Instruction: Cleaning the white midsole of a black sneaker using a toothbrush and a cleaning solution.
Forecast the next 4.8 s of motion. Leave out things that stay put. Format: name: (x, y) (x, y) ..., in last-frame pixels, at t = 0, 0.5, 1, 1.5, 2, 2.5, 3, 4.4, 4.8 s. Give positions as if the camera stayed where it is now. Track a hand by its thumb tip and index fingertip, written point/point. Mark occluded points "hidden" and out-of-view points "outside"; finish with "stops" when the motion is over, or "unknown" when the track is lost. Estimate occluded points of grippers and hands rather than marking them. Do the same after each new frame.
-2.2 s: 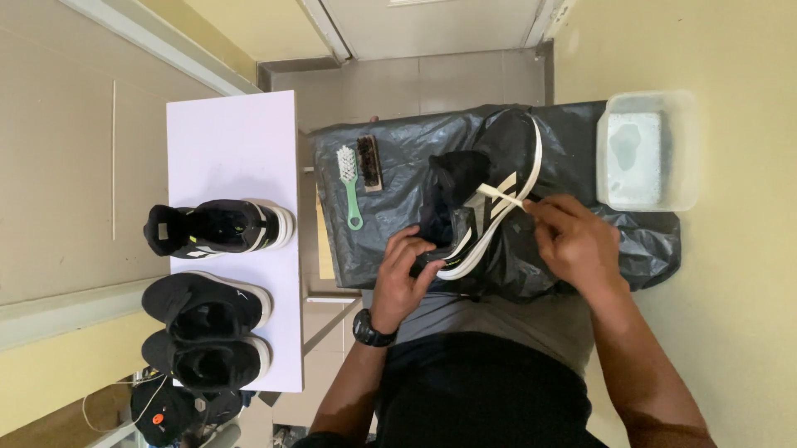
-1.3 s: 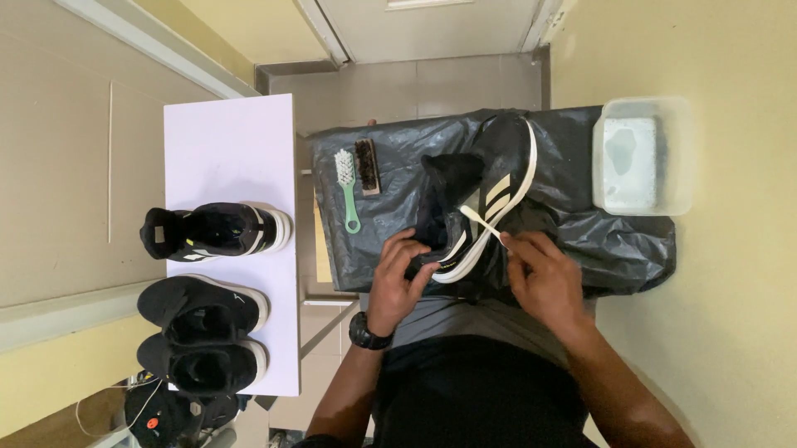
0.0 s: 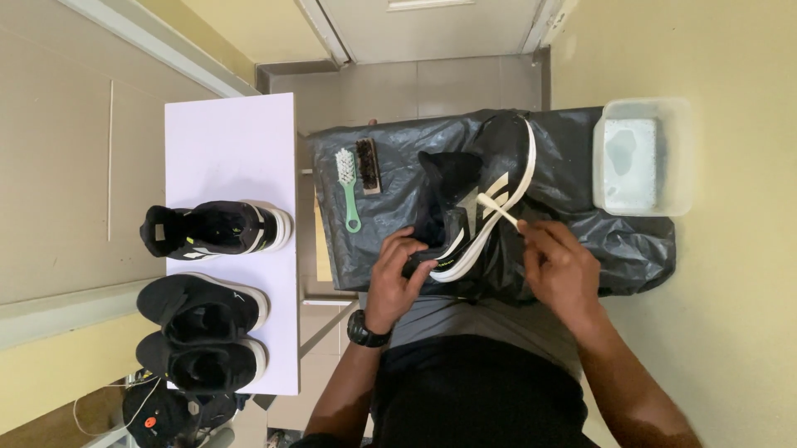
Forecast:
white and yellow toothbrush: (508, 217) (541, 181) (504, 230) (530, 200) (518, 212) (484, 251) (519, 207) (493, 238) (530, 202)
right hand: (530, 240)/(519, 232) (563, 207)/(551, 196) (521, 256)/(510, 247) (554, 229)/(541, 213) (535, 239)/(524, 225) (504, 267)/(491, 260) (543, 227)/(530, 222) (511, 256)/(502, 253) (547, 225)/(536, 217)

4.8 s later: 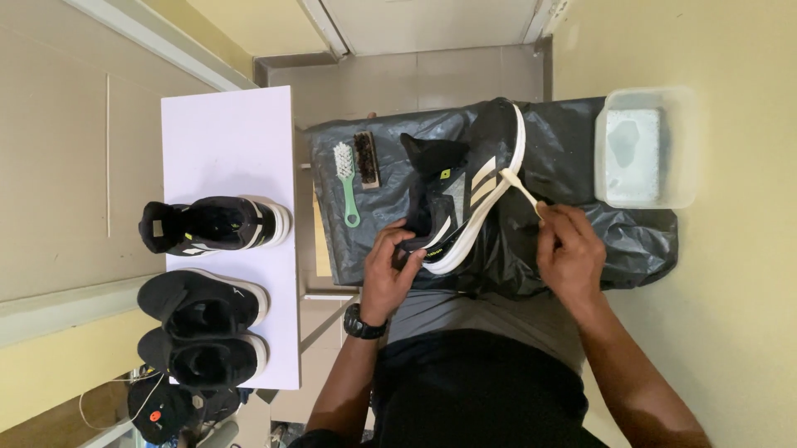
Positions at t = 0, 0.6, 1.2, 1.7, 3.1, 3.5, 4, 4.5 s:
white and yellow toothbrush: (528, 195) (479, 241) (526, 174) (537, 134) (512, 182) (521, 143) (519, 98) (504, 114)
left hand: (422, 250)/(412, 235) (438, 255)/(419, 233) (437, 258)/(417, 238) (436, 259)/(418, 238) (435, 258)/(415, 238) stops
right hand: (545, 218)/(534, 210) (502, 257)/(491, 255) (555, 191)/(541, 183) (564, 159)/(552, 148) (544, 201)/(526, 197) (562, 158)/(543, 145) (557, 100)/(538, 100) (536, 127)/(523, 115)

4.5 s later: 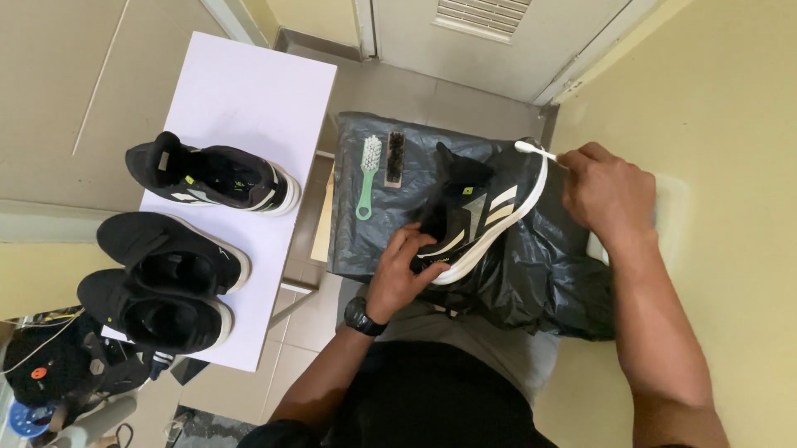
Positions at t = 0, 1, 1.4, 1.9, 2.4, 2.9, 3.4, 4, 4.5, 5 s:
black sneaker with white stripes: (481, 213) (479, 215) (479, 214) (484, 216) (469, 221) (460, 230) (443, 228) (461, 220) (491, 222) (503, 217)
white and yellow toothbrush: (545, 154) (537, 168) (541, 154) (522, 192) (506, 233) (519, 229) (497, 240) (525, 248) (554, 229) (546, 209)
left hand: (445, 267)/(435, 242) (450, 267)/(436, 243) (450, 268)/(435, 246) (455, 269)/(440, 248) (435, 278)/(431, 271) (419, 286)/(412, 281) (403, 282)/(395, 277) (419, 276)/(408, 275) (454, 274)/(446, 270) (513, 257)/(534, 222)
right hand: (572, 174)/(562, 160) (563, 193)/(550, 186) (566, 179)/(558, 174) (551, 222)/(536, 208) (522, 257)/(513, 247) (533, 250)/(526, 240) (506, 258)/(505, 245) (531, 270)/(533, 258) (560, 252)/(564, 236) (553, 237)/(554, 217)

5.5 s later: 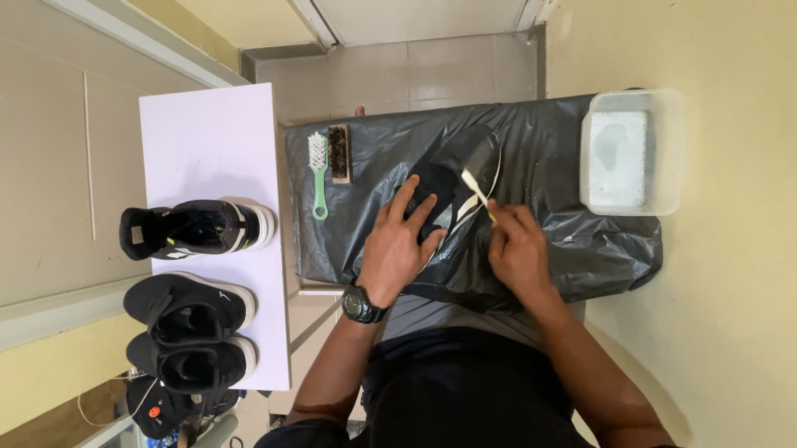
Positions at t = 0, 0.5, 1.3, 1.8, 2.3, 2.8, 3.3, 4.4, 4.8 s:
white and yellow toothbrush: (482, 197) (475, 216) (492, 187) (463, 233) (496, 184) (505, 152) (478, 186) (488, 155) (472, 178)
left hand: (444, 230)/(433, 198) (420, 214)/(426, 194) (416, 213)/(424, 191) (417, 211)/(422, 192) (423, 215)/(423, 192) stops
right hand: (497, 222)/(488, 202) (494, 237)/(483, 223) (509, 214)/(498, 196) (483, 252)/(469, 237) (516, 208)/(503, 192) (522, 180)/(512, 160) (492, 208)/(482, 192) (507, 182)/(494, 162) (486, 201)/(477, 184)

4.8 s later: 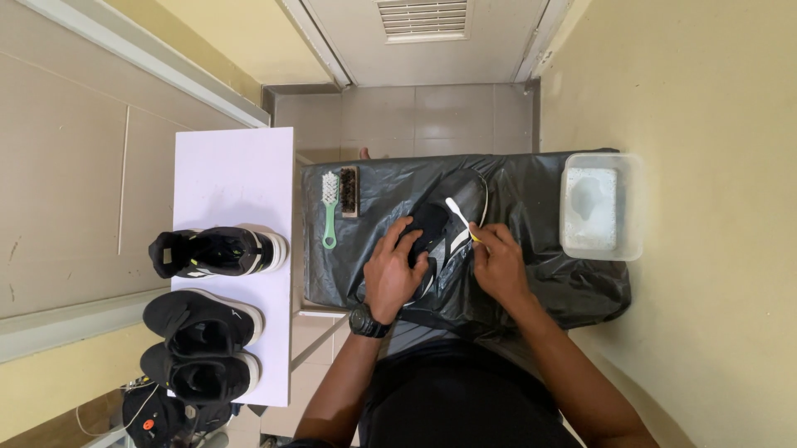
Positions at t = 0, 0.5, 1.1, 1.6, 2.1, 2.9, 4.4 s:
white and yellow toothbrush: (464, 221) (474, 234) (453, 209) (464, 220) (484, 235) (438, 212) (456, 207)
right hand: (477, 242)/(469, 227) (487, 257)/(480, 242) (469, 227)/(461, 214) (481, 238)/(472, 225) (500, 256)/(492, 241) (458, 217)/(456, 226) (469, 221)/(464, 221)

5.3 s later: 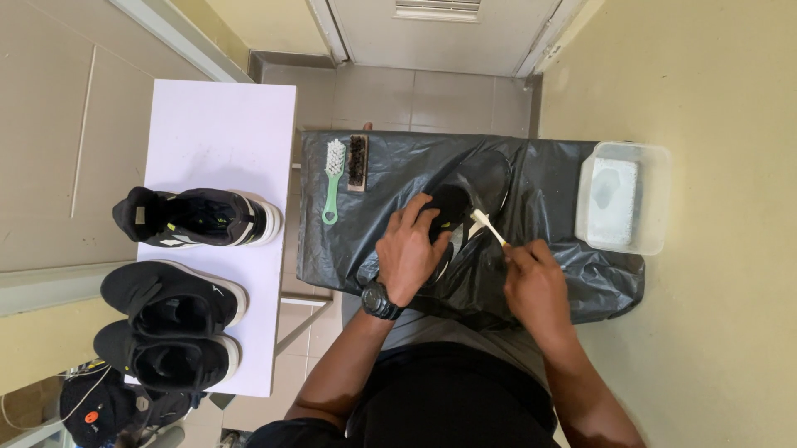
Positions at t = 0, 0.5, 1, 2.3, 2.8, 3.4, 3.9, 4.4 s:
white and yellow toothbrush: (496, 233) (484, 197) (484, 205) (513, 169) (483, 203) (505, 188) (512, 183) (486, 216)
right hand: (511, 257)/(504, 252) (495, 216)/(488, 214) (498, 229)/(490, 223) (523, 190)/(518, 191) (492, 226)/(486, 220) (515, 212)/(509, 207) (520, 202)/(516, 205) (500, 238)/(493, 230)

